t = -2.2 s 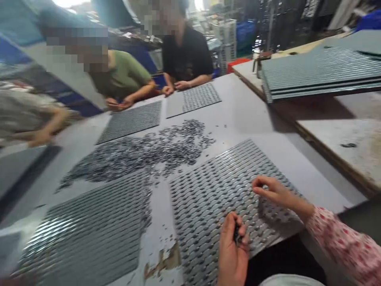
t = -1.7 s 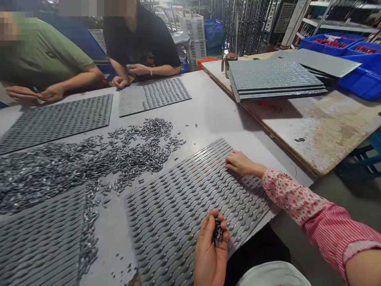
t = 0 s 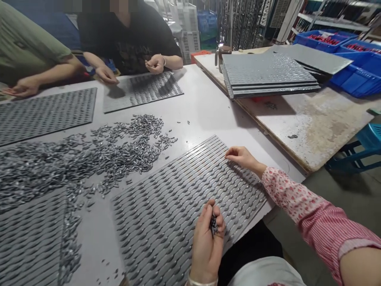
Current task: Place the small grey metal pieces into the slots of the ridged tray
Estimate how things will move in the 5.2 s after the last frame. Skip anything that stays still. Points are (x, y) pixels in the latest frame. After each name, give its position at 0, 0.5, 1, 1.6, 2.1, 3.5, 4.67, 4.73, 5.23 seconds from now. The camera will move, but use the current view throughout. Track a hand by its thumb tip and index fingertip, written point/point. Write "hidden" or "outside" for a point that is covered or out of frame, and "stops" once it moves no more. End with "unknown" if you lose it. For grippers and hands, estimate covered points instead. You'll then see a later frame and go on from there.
handful of small grey metal pieces: (214, 224) (216, 219) (217, 221) (217, 220) (214, 221) (203, 224) (203, 231) (202, 231) (201, 228)
left hand: (211, 208)/(213, 202) (214, 208)/(214, 202) (216, 202)/(216, 201) (215, 206)/(215, 201) (213, 203)/(211, 202) (199, 208)/(198, 204) (197, 213)/(197, 213) (197, 213)/(197, 214) (196, 213)/(199, 210)
right hand: (226, 158)/(225, 157) (224, 158)/(225, 158) (221, 203)/(219, 200) (230, 154)/(232, 155) (220, 187)/(218, 184) (198, 207)/(201, 205) (202, 209)/(204, 209) (202, 210)/(205, 211) unknown

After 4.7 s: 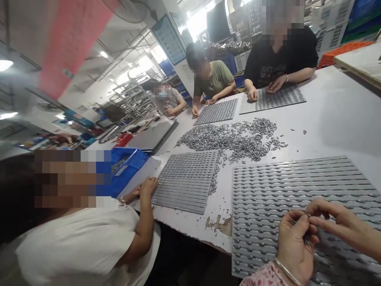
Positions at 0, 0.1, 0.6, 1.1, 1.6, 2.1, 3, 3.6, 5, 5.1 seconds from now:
handful of small grey metal pieces: (307, 237) (306, 237) (303, 233) (311, 239) (310, 238) (312, 239) (315, 235) (315, 232) (321, 234) (323, 235)
left hand: (305, 216)/(301, 217) (306, 217)/(301, 217) (301, 216)/(304, 217) (308, 219)/(307, 222) (311, 224)/(311, 218) (312, 224)/(312, 219) (313, 215)/(317, 214) (314, 219)/(316, 215) (320, 223)/(323, 217) (322, 224)/(324, 217)

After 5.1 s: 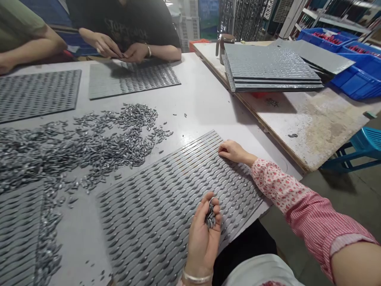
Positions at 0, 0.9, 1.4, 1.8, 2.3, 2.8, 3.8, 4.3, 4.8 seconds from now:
handful of small grey metal pieces: (211, 214) (207, 215) (208, 216) (205, 220) (197, 218) (196, 220) (195, 218) (199, 218) (201, 221)
left hand: (209, 204)/(210, 195) (205, 200)/(207, 196) (207, 203)/(208, 199) (203, 200)/(202, 199) (194, 206)/(194, 200) (194, 209)/(192, 201) (189, 205)/(190, 198) (197, 207)/(196, 201) (199, 206)/(198, 200)
right hand: (220, 154)/(220, 155) (223, 151)/(222, 152) (227, 148)/(227, 149) (209, 194)/(208, 191) (188, 172)/(191, 173) (187, 172)/(192, 171) (192, 206)/(191, 205) (198, 166)/(195, 167) (195, 166)/(196, 167)

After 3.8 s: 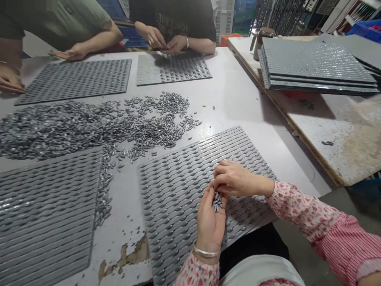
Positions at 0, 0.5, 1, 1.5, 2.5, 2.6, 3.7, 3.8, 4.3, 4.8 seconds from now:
handful of small grey metal pieces: (217, 202) (221, 203) (223, 206) (223, 202) (226, 201) (228, 202) (225, 202) (224, 199) (227, 205) (228, 204)
left hand: (213, 189)/(214, 183) (219, 193)/(219, 187) (222, 192)/(221, 186) (220, 187)/(220, 183) (227, 187)/(231, 188) (226, 187)/(229, 184) (223, 188)/(221, 185) (221, 189)/(221, 182) (226, 191)/(226, 182) (228, 186)/(226, 185)
right hand: (216, 190)/(215, 189) (221, 156)/(219, 157) (218, 156)/(219, 157) (224, 177)/(225, 178) (229, 188)/(224, 187) (230, 173)/(228, 173) (230, 184)/(228, 182) (231, 168)/(231, 169) (243, 145)/(241, 146) (234, 171)/(233, 172)

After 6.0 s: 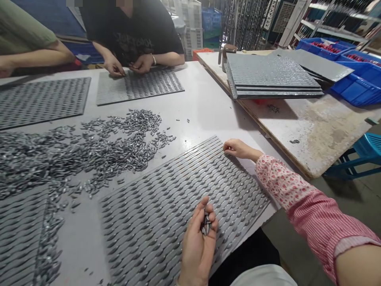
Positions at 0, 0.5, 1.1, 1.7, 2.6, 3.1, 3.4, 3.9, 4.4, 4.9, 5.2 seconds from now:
handful of small grey metal pieces: (206, 224) (207, 223) (204, 222) (190, 225) (193, 229) (195, 224) (194, 222) (197, 227) (198, 225) (199, 225) (202, 222)
left hand: (204, 210)/(205, 202) (206, 211)/(206, 203) (201, 207)/(202, 198) (188, 213)/(187, 205) (189, 210)/(188, 208) (191, 212)/(192, 206) (192, 212)/(191, 204) (195, 208)/(193, 207) (194, 210)/(197, 201) (198, 209)/(198, 204) (197, 207)/(198, 202)
right hand: (226, 151)/(224, 152) (226, 152)/(225, 153) (205, 208)/(203, 204) (186, 182)/(184, 184) (186, 204)/(187, 202) (195, 168)/(198, 169) (197, 167)/(198, 168) (192, 207)/(197, 206) (203, 162)/(205, 164) (201, 173)/(202, 174) (200, 199)/(201, 199)

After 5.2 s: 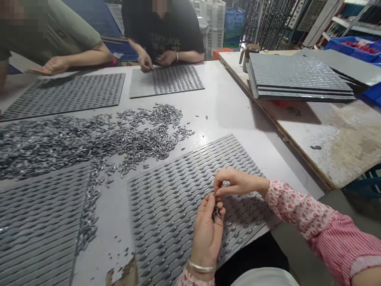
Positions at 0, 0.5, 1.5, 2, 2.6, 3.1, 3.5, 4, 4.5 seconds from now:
handful of small grey metal pieces: (216, 212) (218, 214) (218, 217) (218, 216) (214, 215) (218, 213) (215, 210) (207, 214) (206, 218)
left hand: (213, 198)/(213, 193) (216, 202)/(216, 192) (216, 202)/(216, 194) (217, 198)/(217, 198) (213, 202)/(215, 193) (213, 199)/(217, 191) (203, 195)/(212, 185) (205, 207)/(206, 200) (205, 207)/(205, 202)
right hand: (217, 190)/(218, 191) (226, 153)/(228, 154) (233, 149)/(234, 150) (227, 165)/(227, 165) (238, 145)/(236, 146) (239, 148)/(239, 148) (216, 204)/(212, 202) (211, 162)/(211, 161) (205, 159)/(201, 162)

